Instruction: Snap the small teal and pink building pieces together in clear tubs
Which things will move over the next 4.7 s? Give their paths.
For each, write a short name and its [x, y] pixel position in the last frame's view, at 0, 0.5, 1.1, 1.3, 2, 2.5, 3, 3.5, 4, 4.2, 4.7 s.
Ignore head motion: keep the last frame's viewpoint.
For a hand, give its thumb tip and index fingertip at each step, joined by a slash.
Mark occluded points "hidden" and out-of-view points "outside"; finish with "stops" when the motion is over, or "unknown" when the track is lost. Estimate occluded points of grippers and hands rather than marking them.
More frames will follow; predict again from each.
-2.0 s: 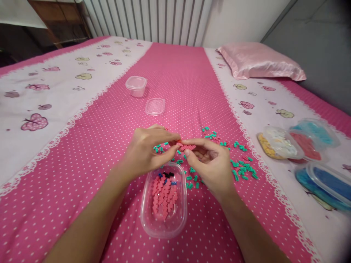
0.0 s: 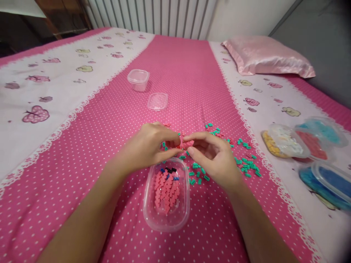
pink building-piece strip: [186, 145] [167, 191] [161, 204] [162, 203] hidden hidden hidden hidden hidden hidden hidden
left hand: [183, 151]/[179, 151] [166, 139]/[163, 140] [166, 141]/[166, 144] [168, 142]/[165, 144] [183, 168]/[175, 166] [158, 138]/[159, 141] [164, 138]/[163, 140] [166, 137]/[165, 137] [195, 157]/[191, 140] [192, 152]/[196, 140] [187, 146]/[188, 146]
right hand: [185, 149]/[182, 140] [169, 193]/[161, 187] [167, 205]/[160, 210] [167, 200]/[162, 206] [190, 156]/[187, 159] [255, 153]/[252, 147] [239, 148]/[238, 143] [242, 148]/[241, 147] [190, 149]/[187, 148] [188, 149]/[189, 146] [190, 146]/[193, 143]

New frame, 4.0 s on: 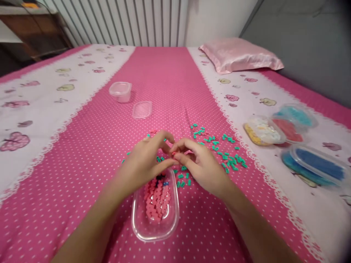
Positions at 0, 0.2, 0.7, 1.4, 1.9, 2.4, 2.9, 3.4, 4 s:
pink building-piece strip: [173, 155] [171, 154] [171, 152] [173, 158] [172, 159] [166, 149] [162, 146] [172, 152] [172, 150]
left hand: [179, 161]/[173, 145] [175, 157]/[176, 145] [169, 152]/[170, 152] [169, 160]/[171, 161] [175, 161]/[167, 162] [166, 153]/[157, 155] [166, 150]/[165, 140] [171, 152]/[171, 148] [169, 153]/[174, 145]
right hand: [172, 155]/[169, 154] [170, 155]/[171, 152] [170, 152]/[174, 148] [176, 154]/[179, 161] [174, 156]/[179, 160] [186, 144]/[178, 135] [204, 145]/[205, 145] [176, 152]/[176, 152] [177, 151]/[175, 147]

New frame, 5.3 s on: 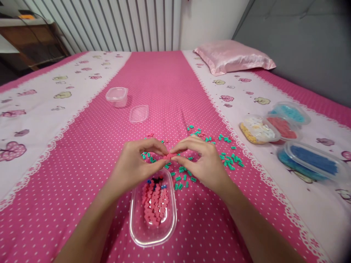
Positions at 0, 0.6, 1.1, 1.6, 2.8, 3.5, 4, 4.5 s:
pink building-piece strip: [169, 157] [169, 157] [167, 151] [163, 150] [167, 154] [166, 155] [162, 157] [158, 204]
left hand: [171, 159]/[169, 156] [170, 160]/[166, 162] [169, 154]/[170, 149] [163, 152]/[165, 151] [170, 155]/[175, 152] [167, 156]/[169, 156] [161, 158]/[162, 156] [160, 206]/[163, 209]
right hand: [170, 157]/[169, 155] [168, 159]/[174, 155] [181, 144]/[183, 137] [205, 132]/[206, 131] [169, 159]/[176, 150] [167, 160]/[175, 150] [164, 159]/[166, 157] [176, 149]/[172, 148]

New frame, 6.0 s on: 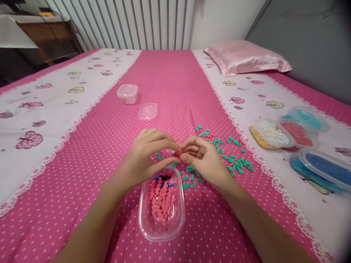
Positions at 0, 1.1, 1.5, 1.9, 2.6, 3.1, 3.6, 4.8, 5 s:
left hand: [179, 157]/[179, 152] [176, 154]/[175, 152] [177, 158]/[175, 156] [177, 157]/[176, 155] [171, 155]/[171, 155] [171, 150]/[172, 151] [175, 154]/[175, 155] [176, 157]/[175, 155] [171, 154]/[171, 154]
right hand: [175, 155]/[178, 150] [179, 153]/[180, 149] [178, 156]/[177, 145] [179, 155]/[179, 144] [180, 153]/[182, 141] [207, 138]/[204, 137] [201, 133]/[197, 131] [176, 155]/[175, 155] [182, 149]/[180, 144]

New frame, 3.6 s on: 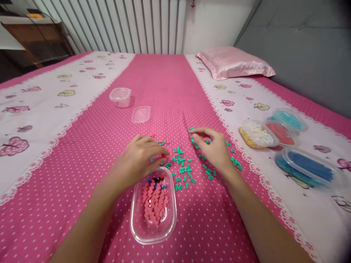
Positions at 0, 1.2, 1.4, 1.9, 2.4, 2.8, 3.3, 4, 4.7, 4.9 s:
pink building-piece strip: [164, 156] [168, 158] [166, 157] [162, 157] [166, 159] [168, 157] [169, 159] [168, 162] [159, 216] [161, 218]
left hand: [167, 157]/[167, 158] [168, 159]/[166, 158] [163, 157]/[163, 157] [162, 158]/[165, 152] [168, 160]/[169, 158] [168, 161]/[170, 158] [170, 161]/[170, 159] [167, 166]/[168, 163] [153, 160]/[154, 150] [153, 158]/[154, 150]
right hand: [193, 135]/[189, 134] [168, 157]/[167, 158] [174, 152]/[172, 146] [203, 141]/[199, 139] [185, 144]/[184, 142] [175, 154]/[173, 153] [168, 158]/[176, 148] [168, 162]/[177, 154] [174, 203]/[162, 226] [181, 208]/[161, 230]

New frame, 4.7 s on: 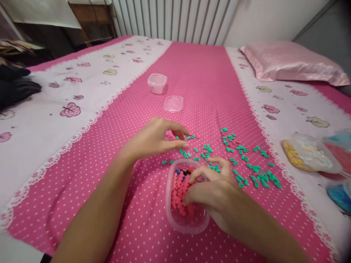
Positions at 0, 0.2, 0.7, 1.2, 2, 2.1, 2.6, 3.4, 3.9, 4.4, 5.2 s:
small pink building pieces: hidden hidden hidden hidden [215, 144] [209, 149] [208, 149] [209, 149] [213, 150] [217, 148] [214, 148]
left hand: [190, 146]/[190, 137] [190, 145]/[190, 137] [183, 137]/[187, 136] [186, 136]/[188, 136] [206, 150]/[205, 143] [211, 156]/[206, 149] [208, 150]/[205, 151] [203, 149]/[206, 150] [209, 151]/[211, 152] [210, 152]/[215, 153] [206, 148]/[210, 151]
right hand: [202, 193]/[190, 210] [210, 200]/[188, 213] [247, 142]/[236, 139] [227, 139]/[226, 135] [212, 147]/[215, 142] [207, 149]/[210, 147] [204, 152]/[210, 149] [206, 150]/[209, 147] [209, 153]/[213, 152] [219, 146]/[217, 146] [207, 152]/[211, 148]

